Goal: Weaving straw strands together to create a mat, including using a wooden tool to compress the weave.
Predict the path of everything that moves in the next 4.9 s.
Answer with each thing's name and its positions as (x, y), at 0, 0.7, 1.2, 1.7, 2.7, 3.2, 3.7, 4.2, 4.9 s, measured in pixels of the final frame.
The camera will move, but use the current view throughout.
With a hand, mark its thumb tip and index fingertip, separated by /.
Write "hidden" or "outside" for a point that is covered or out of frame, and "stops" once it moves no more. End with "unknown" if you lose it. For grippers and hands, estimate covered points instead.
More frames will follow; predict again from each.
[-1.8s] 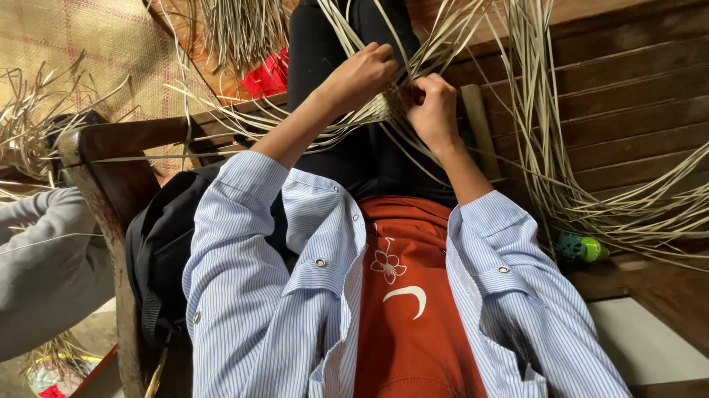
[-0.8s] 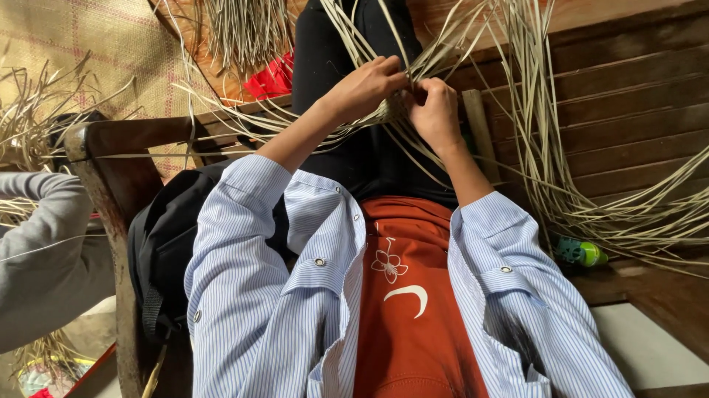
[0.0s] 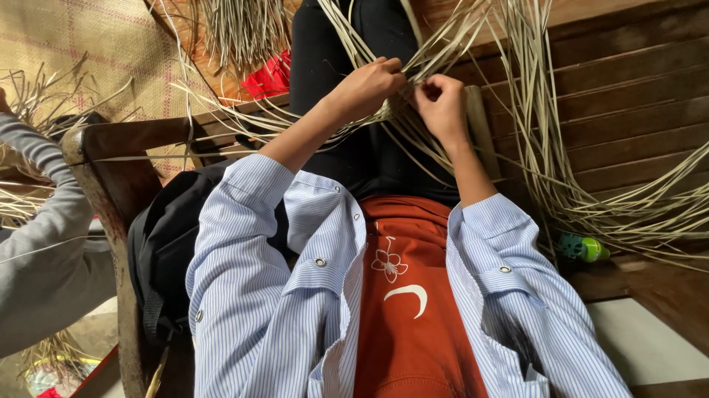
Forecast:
left hand: (389, 82)/(391, 91) (402, 91)/(393, 94) (401, 89)/(393, 91) (400, 83)/(394, 91) (385, 96)/(381, 92) (402, 114)/(396, 112) (394, 109)/(393, 100) (397, 109)/(403, 99) (401, 109)/(394, 101)
right hand: (415, 86)/(418, 94) (414, 85)/(419, 81) (408, 94)/(413, 85) (413, 98)/(414, 104) (396, 116)/(395, 106) (421, 106)/(414, 99) (414, 104)/(416, 97) (415, 93)/(424, 95) (407, 100)/(413, 97)

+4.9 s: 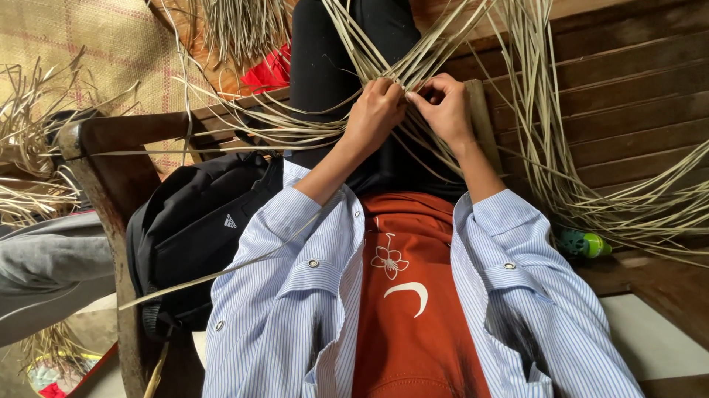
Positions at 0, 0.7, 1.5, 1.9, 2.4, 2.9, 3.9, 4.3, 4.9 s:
partly woven straw mat: (403, 99) (407, 99) (404, 99) (402, 99) (395, 93) (392, 95) (394, 89) (396, 88) (390, 90)
left hand: (403, 103)/(396, 95) (400, 96)/(403, 85) (398, 106)/(404, 99) (406, 104)/(405, 102) (386, 105)/(382, 108) (389, 111)/(385, 108) (396, 106)/(393, 104) (397, 109)/(395, 101) (395, 107)/(394, 97)
right hand: (409, 94)/(415, 92) (418, 100)/(417, 95) (415, 91)/(417, 88) (408, 89)/(418, 91) (421, 76)/(432, 74) (396, 96)/(394, 91) (404, 94)/(408, 76) (410, 96)/(414, 74) (397, 81)/(402, 78)

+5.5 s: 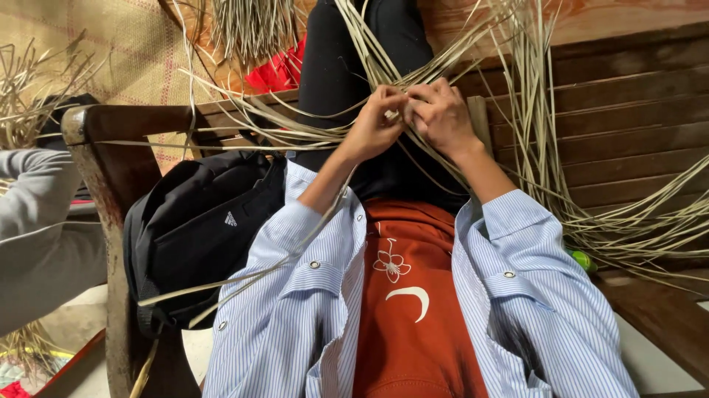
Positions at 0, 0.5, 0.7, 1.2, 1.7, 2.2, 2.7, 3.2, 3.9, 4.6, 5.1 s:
left hand: (396, 126)/(406, 120) (397, 72)/(411, 58) (410, 66)/(422, 64) (433, 49)/(433, 55) (387, 92)/(379, 98) (392, 99)/(378, 107) (260, 149)/(240, 142) (380, 99)/(367, 89) (387, 82)/(363, 87) (410, 106)/(399, 98) (403, 115)/(386, 96)
right hand: (408, 108)/(413, 112) (405, 106)/(403, 94) (421, 111)/(399, 93) (409, 105)/(405, 97) (412, 100)/(407, 92) (409, 101)/(404, 90) (405, 106)/(405, 100) (410, 105)/(397, 78) (413, 104)/(396, 84) (406, 100)/(403, 81) (404, 106)/(400, 88)

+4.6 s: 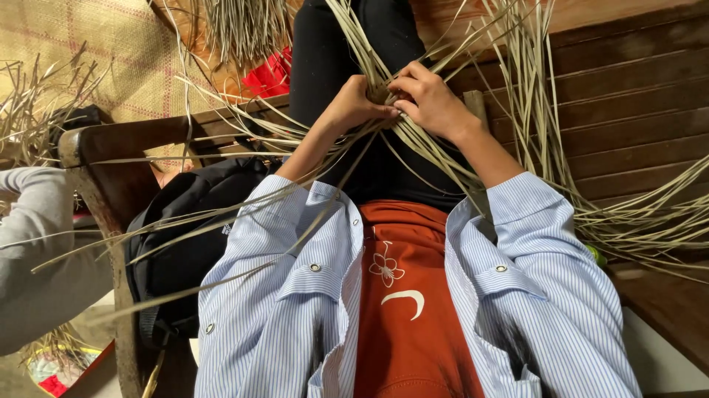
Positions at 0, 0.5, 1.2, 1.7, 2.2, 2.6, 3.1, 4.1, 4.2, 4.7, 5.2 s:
partly woven straw mat: (388, 107) (387, 107) (393, 106) (395, 103) (395, 103) (394, 103) (396, 104) (391, 107) (393, 107) (398, 107) (408, 106)
left hand: (399, 111)/(388, 102) (393, 120)/(375, 101) (390, 109)/(376, 105) (391, 109)/(389, 95) (391, 111)/(393, 93) (392, 112)/(393, 94) (397, 110)/(394, 82) (403, 109)/(397, 86) (402, 107)/(397, 88) (398, 99)/(388, 101) (410, 94)/(385, 99)
right hand: (394, 105)/(390, 86) (393, 111)/(388, 93) (391, 88)/(393, 81) (392, 82)/(390, 76) (395, 80)/(404, 78) (399, 70)/(404, 67) (402, 81)/(408, 76) (392, 122)/(393, 98) (391, 129)/(395, 103) (397, 145)/(398, 114) (453, 134)/(454, 118)

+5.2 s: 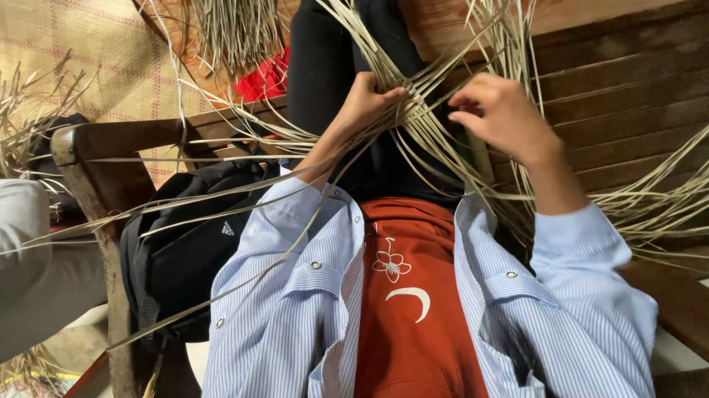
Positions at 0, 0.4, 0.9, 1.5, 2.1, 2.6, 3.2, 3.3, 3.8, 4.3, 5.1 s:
left hand: (407, 91)/(384, 95) (406, 89)/(398, 95) (406, 87)/(396, 91) (404, 89)/(378, 64) (398, 102)/(391, 92) (409, 118)/(395, 90) (397, 113)/(396, 95) (398, 113)/(399, 86) (398, 110)/(400, 72) (400, 111)/(401, 80) (355, 141)/(368, 86)
right hand: (452, 125)/(452, 109) (418, 116)/(418, 108) (424, 106)/(420, 101) (420, 105)/(402, 70) (420, 105)/(403, 81) (422, 103)/(404, 80) (418, 113)/(423, 104) (415, 110)/(424, 104) (419, 113)/(422, 106) (416, 110)/(414, 91) (421, 118)/(396, 90)

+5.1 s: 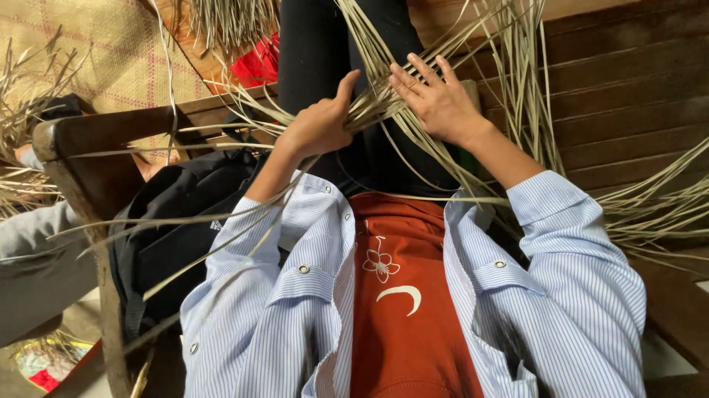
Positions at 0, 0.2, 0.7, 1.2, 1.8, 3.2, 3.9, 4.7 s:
partly woven straw mat: (390, 95) (388, 97) (382, 109) (400, 105) (402, 87) (391, 88) (392, 87) (389, 92)
left hand: (343, 134)/(357, 75) (284, 152)/(303, 111) (119, 287)/(56, 274) (420, 148)/(395, 93) stops
right hand: (416, 109)/(389, 79) (416, 109)/(387, 80) (416, 111)/(384, 82) (393, 128)/(385, 82) (404, 42)/(394, 38) (370, 58)/(367, 60) (350, 61)/(353, 57) (366, 67)/(364, 61)

